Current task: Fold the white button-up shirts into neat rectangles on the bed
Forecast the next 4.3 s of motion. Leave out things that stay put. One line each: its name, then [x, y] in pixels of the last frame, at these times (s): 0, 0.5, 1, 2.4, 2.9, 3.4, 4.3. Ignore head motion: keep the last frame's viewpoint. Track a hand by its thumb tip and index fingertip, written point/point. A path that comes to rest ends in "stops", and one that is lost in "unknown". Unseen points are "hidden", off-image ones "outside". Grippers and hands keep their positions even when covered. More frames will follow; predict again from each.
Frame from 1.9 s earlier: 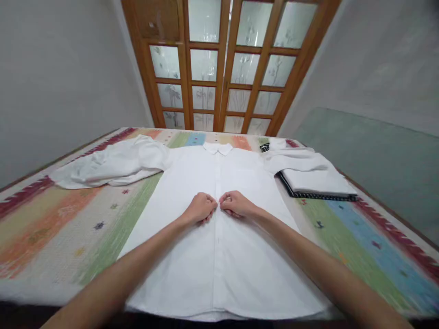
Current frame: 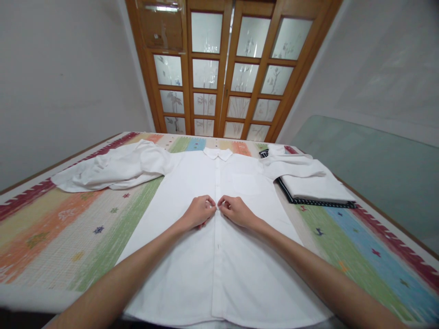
left hand: [215, 209]/[216, 209] [209, 205]/[214, 204] [217, 210]/[221, 201] [216, 216]/[221, 202] [212, 257]/[217, 225] [212, 286]/[218, 235] [215, 250]/[217, 252]
right hand: [222, 208]/[217, 209] [220, 211]/[218, 212] [222, 244]/[215, 236] [229, 274]/[219, 275] [212, 256]/[225, 256] [215, 253]/[224, 259] [229, 254]/[226, 253]

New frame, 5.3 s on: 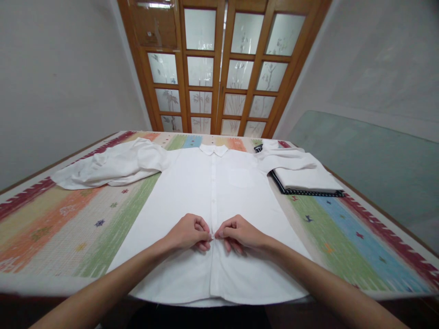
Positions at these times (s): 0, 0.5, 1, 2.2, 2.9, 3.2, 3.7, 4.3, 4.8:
left hand: [216, 240]/[209, 236] [219, 238]/[212, 243] [214, 238]/[212, 241] [215, 240]/[211, 248] [212, 240]/[212, 244] [213, 239]/[212, 242] [214, 239]/[210, 246] stops
right hand: [220, 236]/[217, 243] [221, 239]/[220, 248] [218, 244]/[228, 259] [223, 241]/[215, 241] stops

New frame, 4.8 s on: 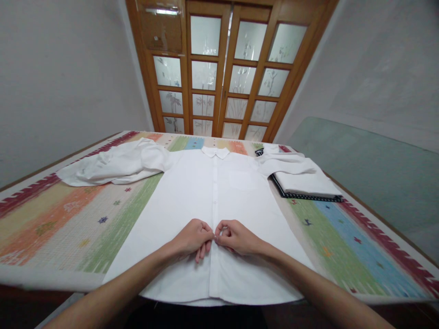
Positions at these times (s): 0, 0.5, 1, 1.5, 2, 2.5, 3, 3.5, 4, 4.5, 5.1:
left hand: [214, 239]/[212, 245] [216, 239]/[210, 246] [213, 239]/[210, 246] [211, 239]/[211, 239] [199, 220]/[205, 221] [201, 206]/[202, 192] [204, 176]/[202, 169] [204, 176]/[201, 168] [205, 174]/[201, 167] [209, 165]/[206, 160] [202, 160]/[197, 155]
right hand: [218, 241]/[217, 239] [219, 240]/[217, 240] [220, 241]/[218, 239] [221, 242]/[215, 238] [216, 241]/[218, 246] [211, 274]/[195, 242] [208, 271]/[189, 269] [214, 200]/[213, 186] [219, 171]/[222, 165] [220, 165]/[223, 161] [231, 162]/[237, 158]

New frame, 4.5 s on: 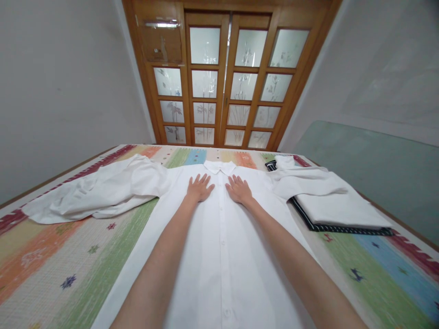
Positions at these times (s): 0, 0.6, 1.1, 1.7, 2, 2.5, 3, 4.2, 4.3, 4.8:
left hand: [214, 185]/[210, 178] [204, 179]/[198, 172] [206, 177]/[205, 171] unknown
right hand: [226, 184]/[229, 178] [240, 180]/[245, 174] [237, 179]/[237, 173] [234, 176]/[233, 171] [233, 174]/[233, 169] [233, 174]/[236, 168] [236, 174]/[245, 169] [235, 181]/[244, 175] unknown

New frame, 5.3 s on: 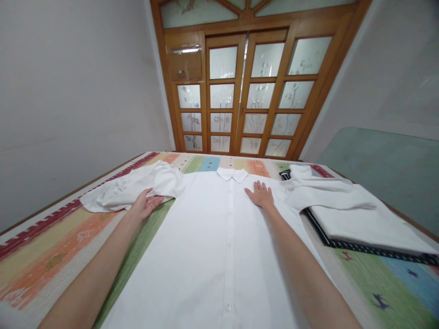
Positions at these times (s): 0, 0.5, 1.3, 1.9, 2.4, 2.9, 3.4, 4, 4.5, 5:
white button-up shirt: [230, 243] [229, 244] [227, 243] [228, 243] [228, 243] [235, 244] [235, 241] [238, 243] stops

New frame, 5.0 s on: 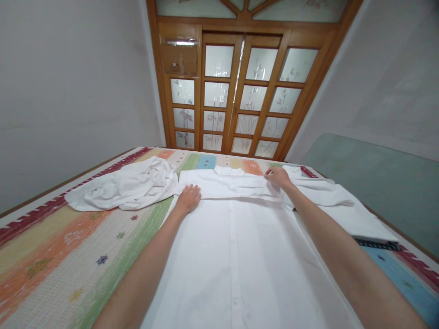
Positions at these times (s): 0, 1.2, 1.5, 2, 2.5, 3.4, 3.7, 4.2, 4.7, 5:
left hand: [198, 195]/[200, 191] [194, 195]/[192, 183] [178, 193]/[182, 184] [176, 193]/[178, 189] [176, 194]/[178, 188] [183, 184]/[181, 181] [191, 181]/[183, 183] [188, 180]/[184, 179] [188, 177]/[186, 171] [186, 174]/[183, 169]
right hand: [265, 177]/[265, 177] [267, 183]/[265, 180] [272, 181]/[268, 179] [271, 186]/[268, 184] [273, 188]/[271, 185] [242, 190]/[244, 184] stops

